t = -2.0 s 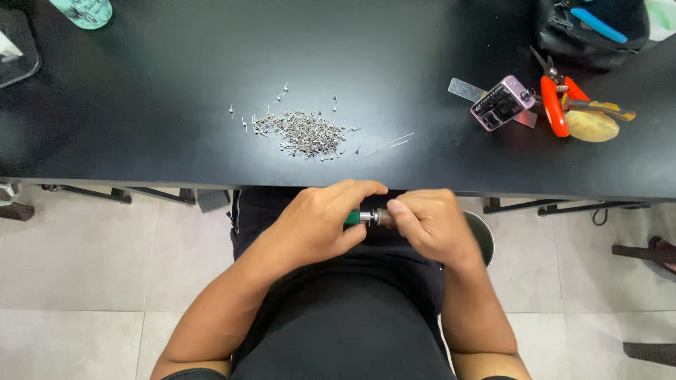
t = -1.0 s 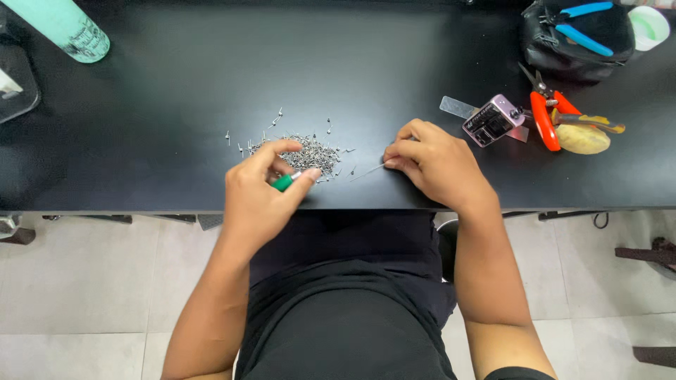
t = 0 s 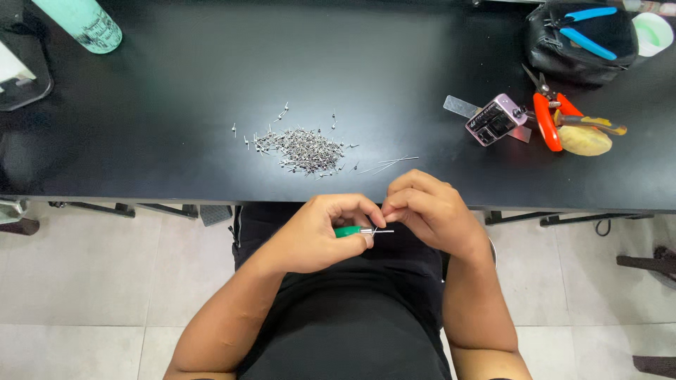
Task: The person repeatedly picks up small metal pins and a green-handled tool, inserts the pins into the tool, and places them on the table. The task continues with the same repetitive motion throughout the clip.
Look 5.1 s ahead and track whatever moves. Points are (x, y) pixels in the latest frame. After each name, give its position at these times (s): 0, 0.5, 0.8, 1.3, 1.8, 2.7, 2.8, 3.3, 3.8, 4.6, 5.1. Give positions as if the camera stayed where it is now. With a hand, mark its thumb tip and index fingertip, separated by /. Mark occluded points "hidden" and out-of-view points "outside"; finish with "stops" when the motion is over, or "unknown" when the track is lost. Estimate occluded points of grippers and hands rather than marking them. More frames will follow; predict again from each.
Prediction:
green-handled tool with thin steel rod: (352, 231) (347, 220) (345, 231) (348, 230) (342, 230) (341, 222) (339, 216) (277, 157) (288, 170) (329, 193) (349, 232)
green winding tool with brown metal head: hidden (401, 218) (381, 231) (377, 225) (372, 228) (385, 217) (406, 203) hidden hidden hidden hidden
thin metal wire pin: (377, 226) (367, 214) (369, 214) (360, 233) (357, 235) (359, 217) (357, 209) hidden hidden hidden hidden
thin metal wire pin: hidden hidden hidden hidden hidden hidden hidden hidden hidden (398, 162) (375, 231)
left hand: (368, 239)/(381, 225) (362, 228)/(366, 209) (359, 241)/(366, 225) (350, 231)/(357, 227) (346, 231)/(350, 232) (350, 233)/(362, 184) (351, 231)/(361, 174) (307, 149)/(291, 127) (311, 162)/(306, 138) (356, 193)/(356, 174) (368, 240)/(382, 227)
right hand: (384, 211)/(388, 212) (396, 225)/(395, 215) (390, 236)/(384, 244) (382, 214)/(377, 214) (378, 241)/(368, 228) (390, 221)/(380, 210) (406, 209)/(395, 195) (402, 155)/(401, 152) (385, 166)/(385, 155) (404, 156)/(404, 161) (385, 210)/(390, 214)

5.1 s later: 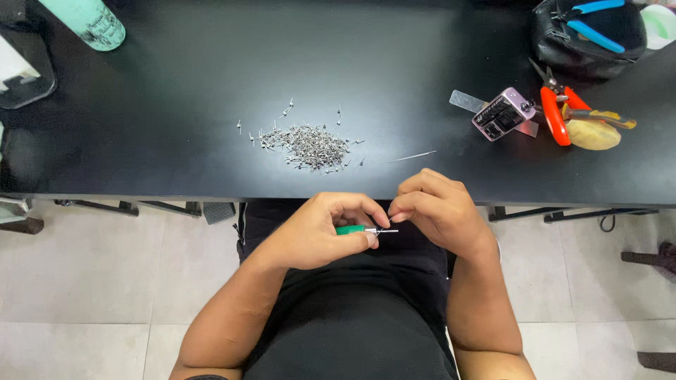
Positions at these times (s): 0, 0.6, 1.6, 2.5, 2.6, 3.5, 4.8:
green-handled tool with thin steel rod: (355, 230) (355, 221) (360, 229) (354, 227) (356, 227) (327, 187) (355, 229)
green winding tool with brown metal head: hidden (426, 197) (395, 229) (387, 224) (387, 225) (467, 168) hidden
thin metal wire pin: (380, 229) (383, 201) (380, 246) (372, 222) (373, 225) hidden hidden
left hand: (373, 238)/(388, 225) (367, 229)/(381, 215) (373, 236)/(374, 215) (358, 227)/(380, 203) (358, 227)/(381, 211) (344, 195)/(342, 146) (374, 237)/(387, 224)
right hand: (391, 208)/(395, 212) (417, 202)/(405, 179) (398, 231)/(398, 225) (391, 220)/(385, 221) (396, 207)/(397, 241) (448, 168)/(440, 146) (385, 210)/(389, 213)

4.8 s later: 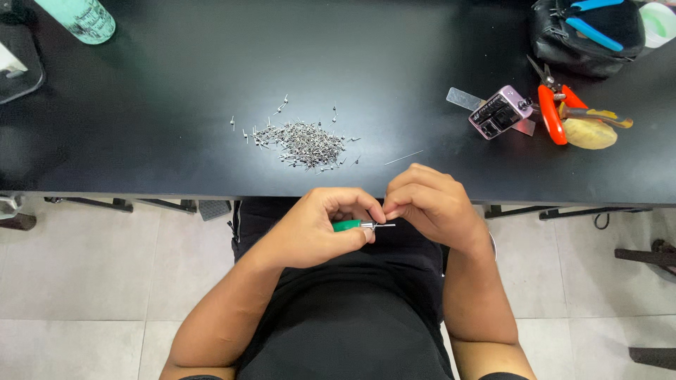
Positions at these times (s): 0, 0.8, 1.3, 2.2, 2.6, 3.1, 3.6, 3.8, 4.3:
green-handled tool with thin steel rod: (351, 226) (347, 220) (347, 222) (350, 223) (338, 202) (276, 158) (342, 236) (355, 245) (347, 233)
green winding tool with brown metal head: hidden (384, 220) (381, 221) (382, 224) (432, 187) hidden hidden hidden (413, 219)
thin metal wire pin: (376, 224) (369, 232) (364, 233) (368, 224) hidden hidden hidden hidden hidden
thin metal wire pin: (404, 157) (404, 157) (404, 157) (404, 157) (404, 157) (400, 187) (397, 216) (385, 249) (369, 216)
left hand: (370, 234)/(383, 222) (360, 229)/(365, 209) (356, 223)/(374, 206) (353, 224)/(377, 190) (354, 213)/(361, 157) (302, 149)/(282, 122) (362, 242)/(373, 223) (370, 252)/(386, 233) (363, 239)/(373, 222)
right hand: (382, 208)/(385, 210) (385, 224)/(383, 224) (387, 227)/(383, 219) (388, 207)/(384, 236) (419, 199)/(416, 171) (402, 187)/(402, 173) (404, 198)/(401, 206) (390, 218)/(391, 232) (410, 221)/(395, 194)

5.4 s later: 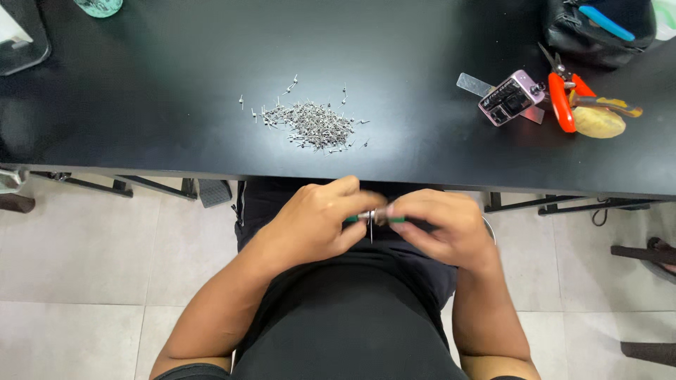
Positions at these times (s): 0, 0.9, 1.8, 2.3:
green-handled tool with thin steel rod: (355, 217) (364, 213) (269, 109) (232, 75)
green winding tool with brown metal head: (389, 217) (395, 215) (411, 112) hidden
thin metal wire pin: (372, 227) (383, 214) hidden hidden
left hand: (360, 216)/(377, 209) (367, 213)/(393, 182) (295, 107)/(300, 91) (260, 72)/(264, 65)
right hand: (394, 222)/(390, 217) (401, 195)/(408, 234) (408, 116)/(399, 106) (332, 147)/(335, 71)

